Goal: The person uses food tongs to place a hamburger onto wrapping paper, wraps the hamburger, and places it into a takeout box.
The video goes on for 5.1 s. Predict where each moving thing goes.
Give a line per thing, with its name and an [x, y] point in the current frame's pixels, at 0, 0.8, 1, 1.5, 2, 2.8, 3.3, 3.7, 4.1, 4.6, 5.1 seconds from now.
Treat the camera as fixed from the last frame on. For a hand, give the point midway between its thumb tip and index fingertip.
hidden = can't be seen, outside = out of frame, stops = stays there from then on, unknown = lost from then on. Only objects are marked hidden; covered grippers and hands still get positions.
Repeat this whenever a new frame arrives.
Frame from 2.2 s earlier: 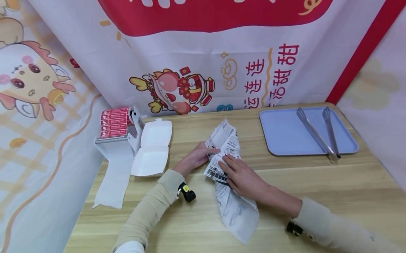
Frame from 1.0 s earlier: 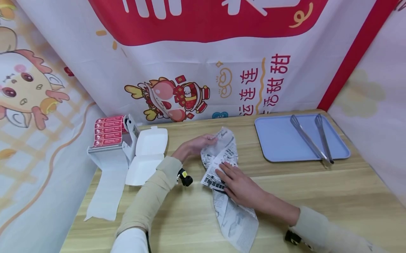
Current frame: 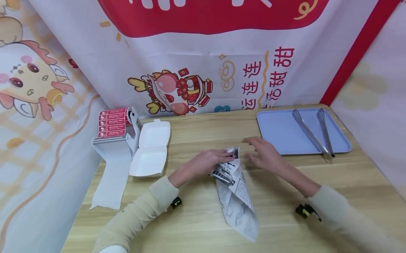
hamburger in newsprint wrapping paper: [230, 171] [234, 171] [234, 171] [233, 171] [228, 171] [228, 173] [230, 175] [229, 175] [230, 179] stops
left hand: [223, 161] [232, 166] [231, 165] [226, 168] [211, 155] [207, 155] [222, 169] [221, 173] [216, 181] [220, 192] [224, 196]
right hand: [239, 151] [237, 149] [238, 148] [222, 162] [220, 173] [218, 180] [227, 172] [230, 177] [230, 186] [234, 192] [234, 191]

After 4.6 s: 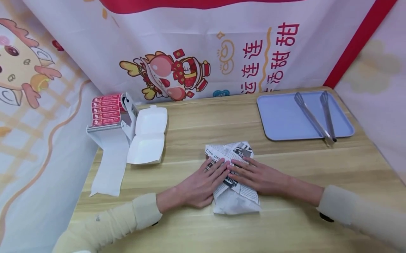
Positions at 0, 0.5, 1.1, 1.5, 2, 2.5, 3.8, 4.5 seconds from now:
hamburger in newsprint wrapping paper: [230, 169] [230, 170] [230, 163] [230, 163] [230, 164] [229, 164] [220, 153] [211, 153]
left hand: [219, 181] [223, 184] [220, 175] [217, 171] [210, 168] [210, 164] [225, 156] [211, 152]
right hand: [233, 180] [234, 180] [236, 171] [242, 169] [239, 160] [240, 164] [235, 141] [213, 149]

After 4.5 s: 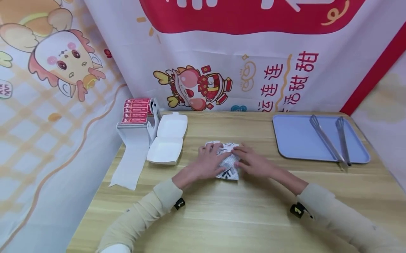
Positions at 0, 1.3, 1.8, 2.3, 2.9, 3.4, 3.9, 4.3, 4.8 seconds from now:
hamburger in newsprint wrapping paper: [226, 160] [218, 157] stops
left hand: [227, 159] [193, 160] [119, 143] [125, 150] [119, 158] [114, 148] [117, 127] [118, 126] [114, 124]
right hand: [230, 156] [216, 157] stops

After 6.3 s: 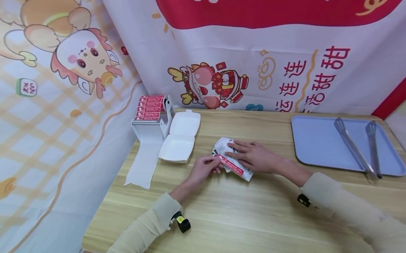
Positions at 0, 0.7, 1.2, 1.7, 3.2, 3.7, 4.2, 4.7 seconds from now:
hamburger in newsprint wrapping paper: [231, 157] [230, 157] [230, 157] [230, 156] [229, 155] [230, 155] [237, 159] [240, 159]
red sticker label: [230, 165] [228, 165] [228, 165] [228, 166] [240, 173] [219, 162] [236, 169] [239, 170]
left hand: [218, 160] [216, 162] [216, 165] [213, 166] [238, 171] [239, 171] [227, 153] [236, 155]
right hand: [228, 158] [228, 159] [227, 159] [228, 159] [230, 159] [229, 159] [234, 158] [237, 159]

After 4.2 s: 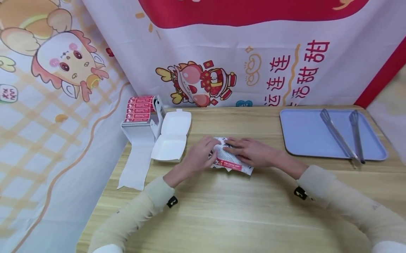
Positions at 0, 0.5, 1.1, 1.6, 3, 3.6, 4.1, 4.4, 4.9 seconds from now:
hamburger in newsprint wrapping paper: [228, 155] [232, 155] [233, 155] [235, 155] [246, 167] [264, 178] [261, 161] [243, 158] [236, 161]
clamshell takeout box: [172, 136] [172, 136] [172, 136] [172, 136] [181, 139] [212, 143] [227, 148] [231, 142] [231, 140]
red sticker label: [228, 164] [232, 165] [232, 165] [235, 166] [244, 177] [261, 188] [257, 171] [241, 169] [232, 172]
left hand: [219, 149] [227, 151] [214, 146] [226, 147] [162, 150] [194, 152] [209, 156] [212, 159] [212, 161]
right hand: [226, 154] [228, 155] [239, 150] [238, 150] [240, 158] [256, 169] [255, 155] [239, 152] [228, 154]

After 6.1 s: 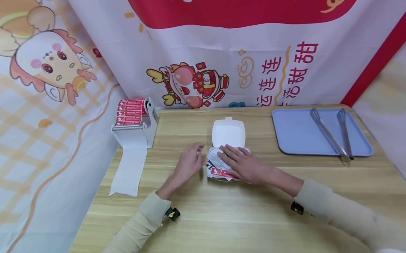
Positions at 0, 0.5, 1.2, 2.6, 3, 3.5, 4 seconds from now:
hamburger in newsprint wrapping paper: [226, 164] [234, 164] [233, 165] [214, 167] [212, 165] hidden hidden
clamshell takeout box: [228, 143] [228, 143] [229, 142] [228, 159] stops
red sticker label: [222, 173] [236, 174] [236, 177] hidden hidden hidden hidden
left hand: [202, 150] [240, 158] [240, 162] [227, 179] [226, 177] [220, 175] [221, 177]
right hand: [219, 162] [246, 138] [240, 120] [221, 169] [218, 168] [216, 167] [213, 168]

